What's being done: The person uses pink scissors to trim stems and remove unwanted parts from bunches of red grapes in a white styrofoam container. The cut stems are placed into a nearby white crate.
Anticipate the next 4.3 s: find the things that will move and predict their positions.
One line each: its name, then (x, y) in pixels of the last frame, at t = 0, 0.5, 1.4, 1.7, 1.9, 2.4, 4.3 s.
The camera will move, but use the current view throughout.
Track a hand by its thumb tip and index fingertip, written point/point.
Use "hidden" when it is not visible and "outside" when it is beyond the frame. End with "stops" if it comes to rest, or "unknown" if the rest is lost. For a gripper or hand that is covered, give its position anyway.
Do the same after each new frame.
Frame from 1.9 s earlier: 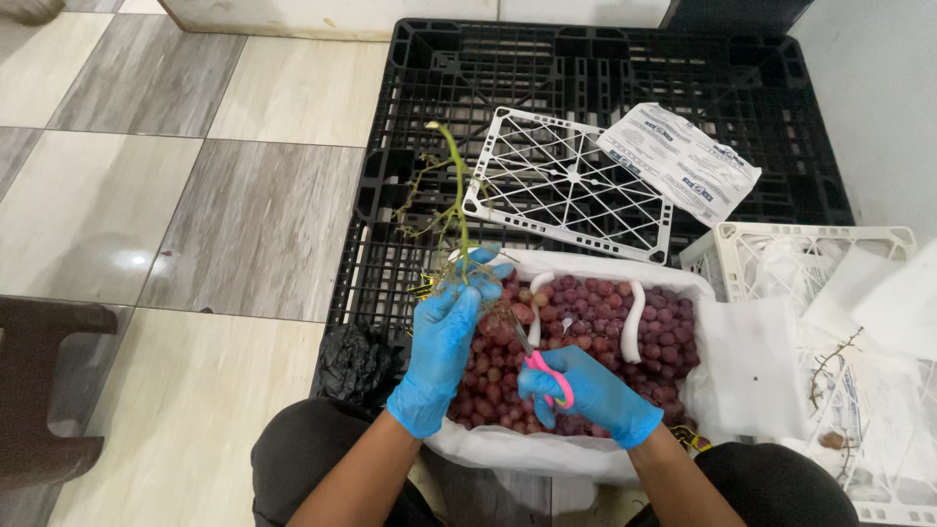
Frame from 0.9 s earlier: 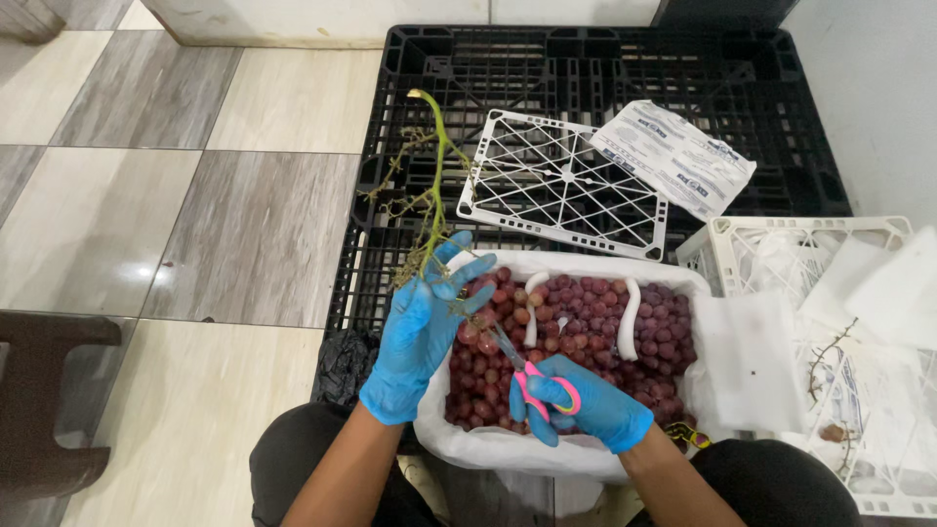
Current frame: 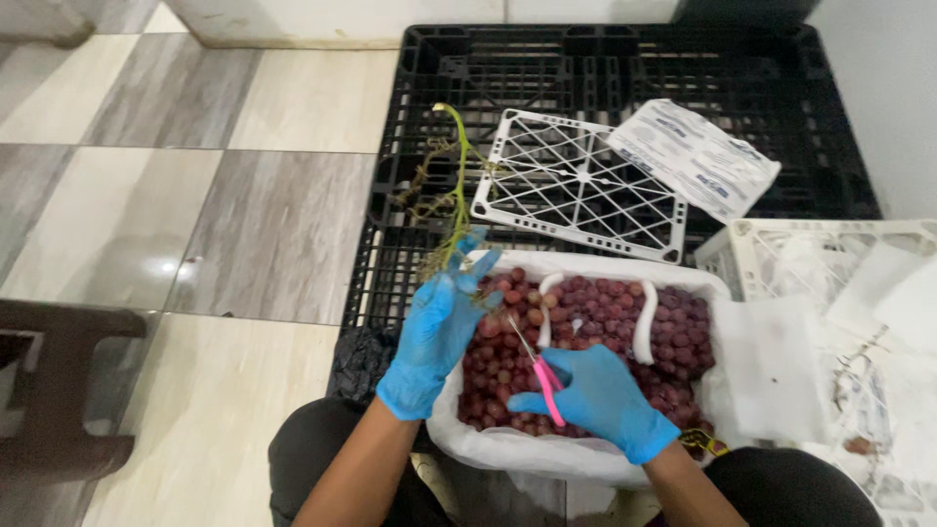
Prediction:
pink-handled scissors: (539, 366) (533, 370) (526, 378) (526, 369) (520, 373) (526, 351) hidden
large green grape stem: (458, 208) (513, 227) (520, 225) (490, 213) (491, 213) (521, 220) hidden
left hand: (446, 283)/(471, 291) (491, 305)/(508, 307) (478, 303)/(494, 308) (455, 291)/(476, 299) (462, 296)/(482, 300) (484, 310)/(501, 301) (484, 380)/(482, 373)
right hand: (516, 404)/(558, 387) (513, 406)/(550, 373) (510, 418)/(540, 392) (527, 374)/(515, 407) (539, 370)/(509, 417) (546, 345)/(505, 386) unknown

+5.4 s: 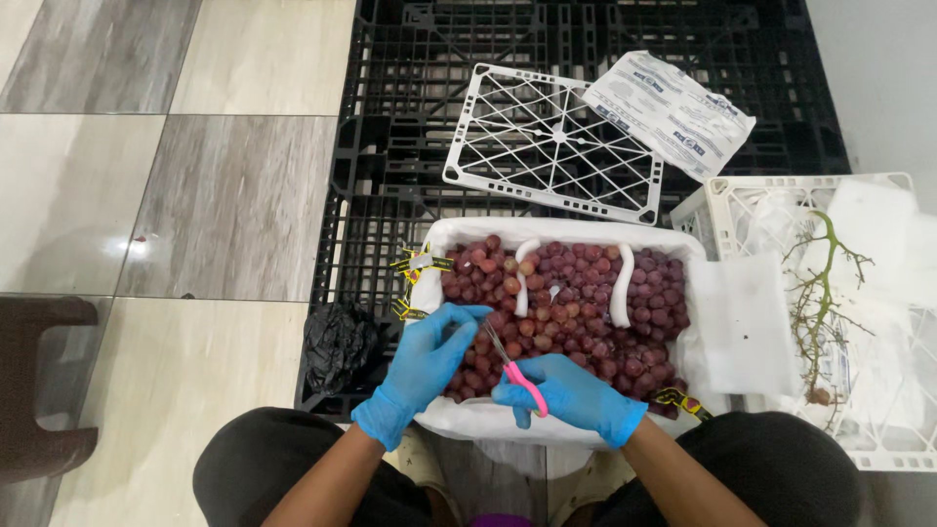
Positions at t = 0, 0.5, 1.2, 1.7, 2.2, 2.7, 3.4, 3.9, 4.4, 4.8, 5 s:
pink-handled scissors: (511, 369) (503, 364) (493, 365) (545, 316) (639, 312) (741, 254) (594, 287) (533, 334) (538, 342) (541, 325) (528, 330)
small thin twig: hidden hidden hidden (499, 323) (615, 343) (732, 364) stops
left hand: (470, 327)/(480, 319) (467, 322)/(475, 325) (468, 335)/(472, 344) (485, 333)/(489, 323) (523, 330)/(515, 318) (496, 343)/(488, 318) (515, 373)/(527, 337) (496, 357)/(490, 351) (518, 343)/(523, 339) (519, 343)/(523, 328) (520, 341)/(521, 330)
right hand: (499, 393)/(506, 407) (490, 383)/(500, 402) (491, 361)/(476, 399) (518, 341)/(519, 311) (626, 324)/(627, 298) (719, 266)/(751, 244) (586, 300)/(599, 281) (535, 341)/(537, 327) (539, 349)/(540, 332) (539, 341)/(543, 320) (521, 347)/(532, 320)

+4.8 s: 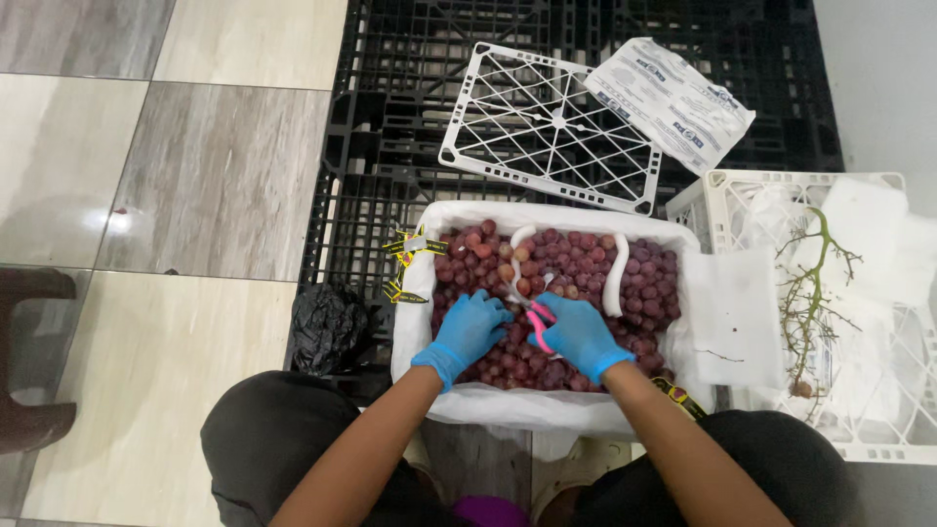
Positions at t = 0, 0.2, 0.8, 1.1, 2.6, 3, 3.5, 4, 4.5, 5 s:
pink-handled scissors: (533, 312) (519, 317) (522, 290) (578, 305) (554, 295) (552, 293) (553, 282) (582, 266) (574, 261) (487, 249)
bunch of red grapes: (471, 250) (471, 250) (471, 250) (471, 250) (471, 250) (471, 250) (475, 246) (486, 244) (463, 243) (429, 282)
white foam sheet: (515, 261) (515, 261) (515, 261) (515, 261) (515, 261) (515, 261) (515, 261) (515, 261) (515, 261) (498, 272)
left hand: (510, 329)/(515, 314) (512, 327)/(513, 317) (467, 321)/(453, 314) (521, 379)/(529, 345) (461, 271)/(466, 261) (460, 274)/(455, 262) (472, 260)/(464, 253) (467, 256)/(463, 250) (437, 262)/(426, 262) (405, 297)/(395, 293)
right hand: (530, 328)/(535, 307) (512, 333)/(524, 307) (510, 312)/(517, 303) (557, 318)/(577, 314) (538, 319)/(560, 306) (535, 319)/(559, 306) (535, 307)/(556, 294) (557, 289)/(583, 279) (552, 267)/(568, 251) (481, 250)/(483, 235)

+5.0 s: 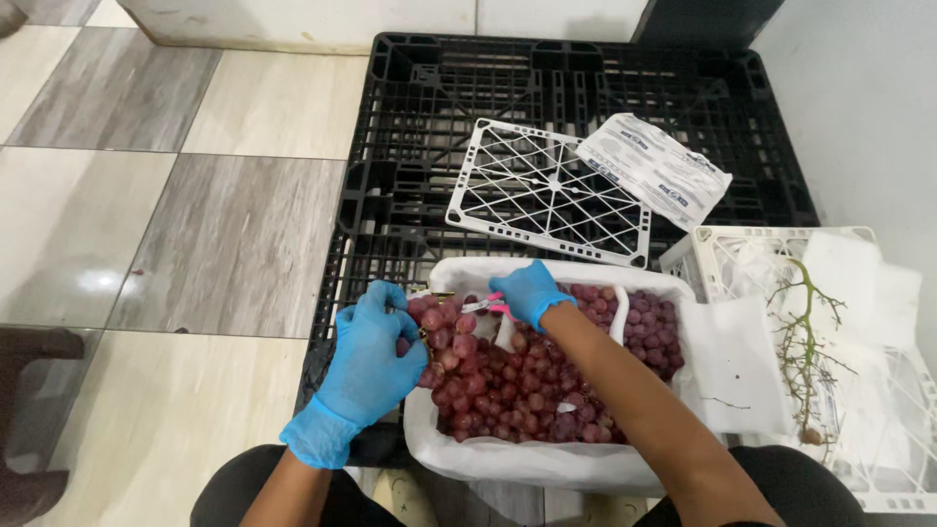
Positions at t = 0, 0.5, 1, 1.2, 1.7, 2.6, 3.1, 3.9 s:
pink-handled scissors: (493, 303) (599, 229) (546, 394) (529, 403) (527, 395) (532, 422) (552, 380) (524, 425)
bunch of red grapes: (444, 334) (474, 341) (509, 350) (509, 352) (514, 351) (513, 360) (504, 361) (497, 357)
white foam sheet: (507, 325) (564, 268) (534, 201) stops
left hand: (419, 350)/(410, 346) (448, 352)/(438, 352) (486, 361)/(482, 359) (488, 367)/(484, 365) (497, 370)/(491, 368) (491, 369)/(487, 368) (475, 362)/(484, 363) (480, 377)/(472, 372)
right hand: (488, 305)/(489, 290) (578, 244)/(597, 216) (537, 413)/(540, 418) (517, 430)/(536, 440) (511, 419)/(534, 430) (524, 454)/(549, 459) (532, 401)/(552, 417) (514, 440)/(522, 454)

